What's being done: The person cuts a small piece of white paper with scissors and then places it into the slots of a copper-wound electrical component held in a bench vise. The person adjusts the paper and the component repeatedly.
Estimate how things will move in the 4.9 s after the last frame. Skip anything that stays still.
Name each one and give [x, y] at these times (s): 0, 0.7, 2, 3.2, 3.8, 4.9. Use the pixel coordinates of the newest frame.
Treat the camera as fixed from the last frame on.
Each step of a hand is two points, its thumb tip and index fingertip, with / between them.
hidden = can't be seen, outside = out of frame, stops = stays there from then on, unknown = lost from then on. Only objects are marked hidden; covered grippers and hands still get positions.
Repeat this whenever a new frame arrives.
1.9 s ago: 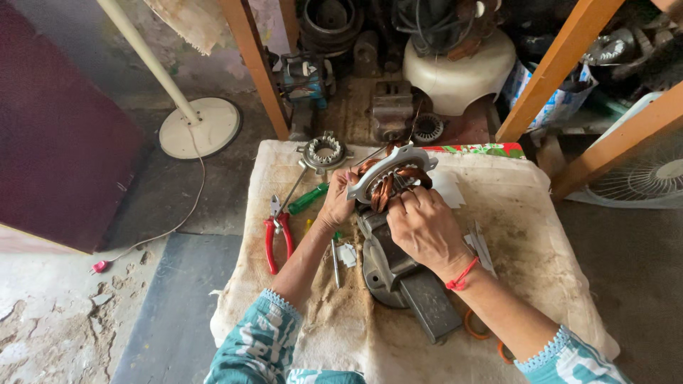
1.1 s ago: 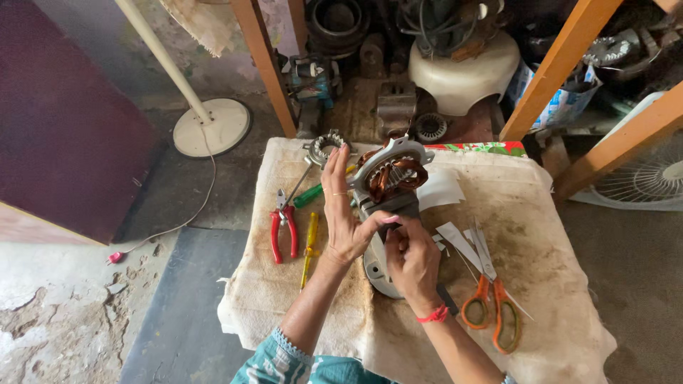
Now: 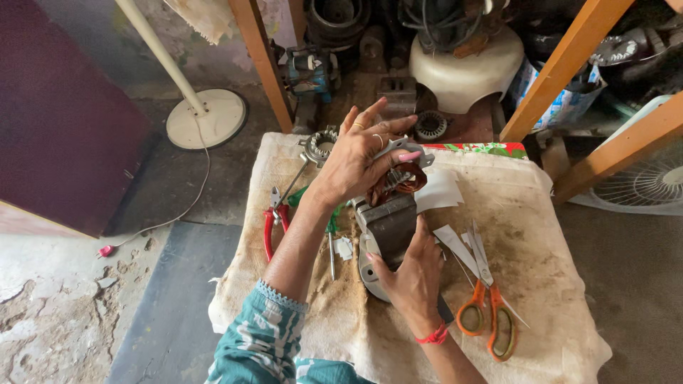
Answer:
left hand: [410, 161]/[407, 151] [354, 155]/[360, 116] [391, 235]/[329, 172] [378, 212]/[380, 169] stops
right hand: [370, 254]/[423, 215] [372, 254]/[423, 218] [397, 228]/[400, 195] [391, 211]/[386, 193] [385, 213]/[389, 192] [385, 209]/[385, 199]

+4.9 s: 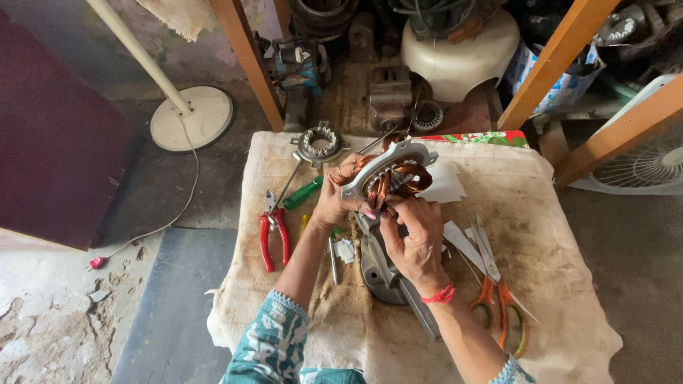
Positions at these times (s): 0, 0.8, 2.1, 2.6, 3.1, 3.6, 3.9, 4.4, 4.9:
left hand: [376, 215]/[377, 172] [369, 218]/[369, 165] [367, 205]/[362, 170] [366, 206]/[363, 173] [358, 206]/[359, 167] [381, 162]/[391, 152] [385, 163]/[390, 158] stops
right hand: [383, 213]/[383, 203] [395, 222]/[395, 198] [396, 215]/[386, 200] [397, 212]/[387, 201] [406, 214]/[400, 193] [416, 205]/[412, 186] [417, 202]/[414, 187] [410, 199]/[413, 190] [407, 200]/[411, 191]

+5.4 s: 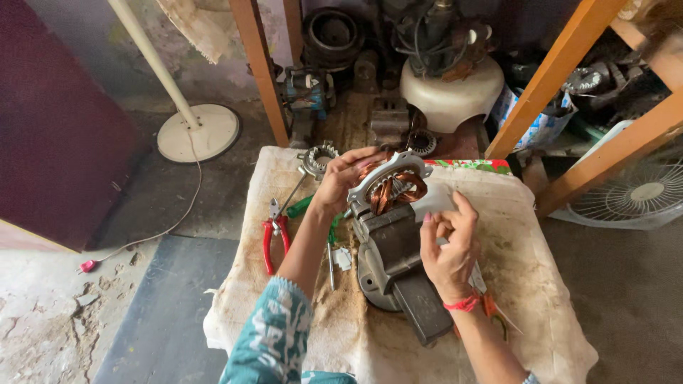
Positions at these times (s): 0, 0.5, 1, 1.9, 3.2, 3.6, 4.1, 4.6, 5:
left hand: [360, 170]/[369, 156] [376, 223]/[333, 182] [355, 234]/[334, 213] [351, 234]/[343, 221] [350, 231]/[351, 224] [348, 232]/[350, 224] [346, 221]/[334, 208] [318, 184]/[319, 183] [266, 179]/[267, 176]
right hand: [428, 218]/[449, 198] [408, 222]/[424, 207] [403, 221]/[417, 209] [414, 191]/[416, 174] [409, 219]/[411, 208] [406, 221]/[409, 208] [401, 220]/[408, 208] stops

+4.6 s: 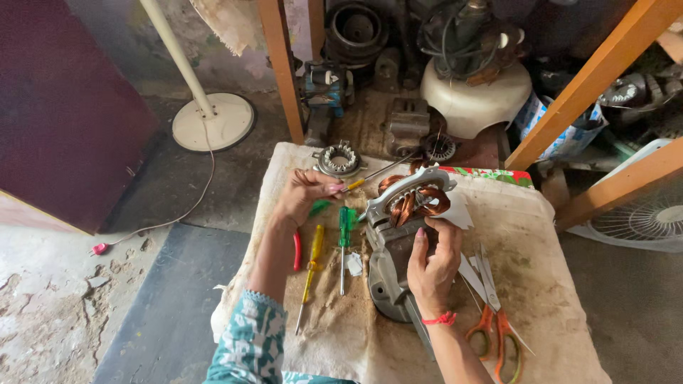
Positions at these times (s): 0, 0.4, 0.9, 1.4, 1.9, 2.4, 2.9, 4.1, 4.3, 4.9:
left hand: [336, 184]/[336, 182] [280, 174]/[281, 171] [384, 257]/[364, 226] [386, 256]/[372, 224] [382, 250]/[371, 224] [375, 245]/[372, 224] [374, 242]/[372, 223] stops
right hand: [422, 232]/[429, 221] [421, 232]/[428, 221] [425, 231]/[436, 217] [427, 230]/[436, 216] [426, 230]/[436, 214] [429, 232]/[443, 215] [421, 231]/[471, 197] [433, 233]/[438, 215] stops

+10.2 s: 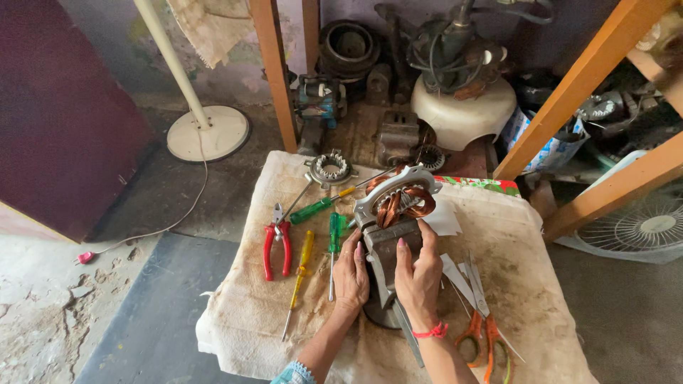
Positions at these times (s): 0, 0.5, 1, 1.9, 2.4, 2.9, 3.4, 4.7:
right hand: [403, 240]/[420, 218] [401, 240]/[420, 219] [400, 240]/[419, 219] [413, 206]/[437, 185] [412, 209]/[441, 190] [407, 207]/[442, 186] [397, 192]/[427, 181] [410, 211]/[438, 185]

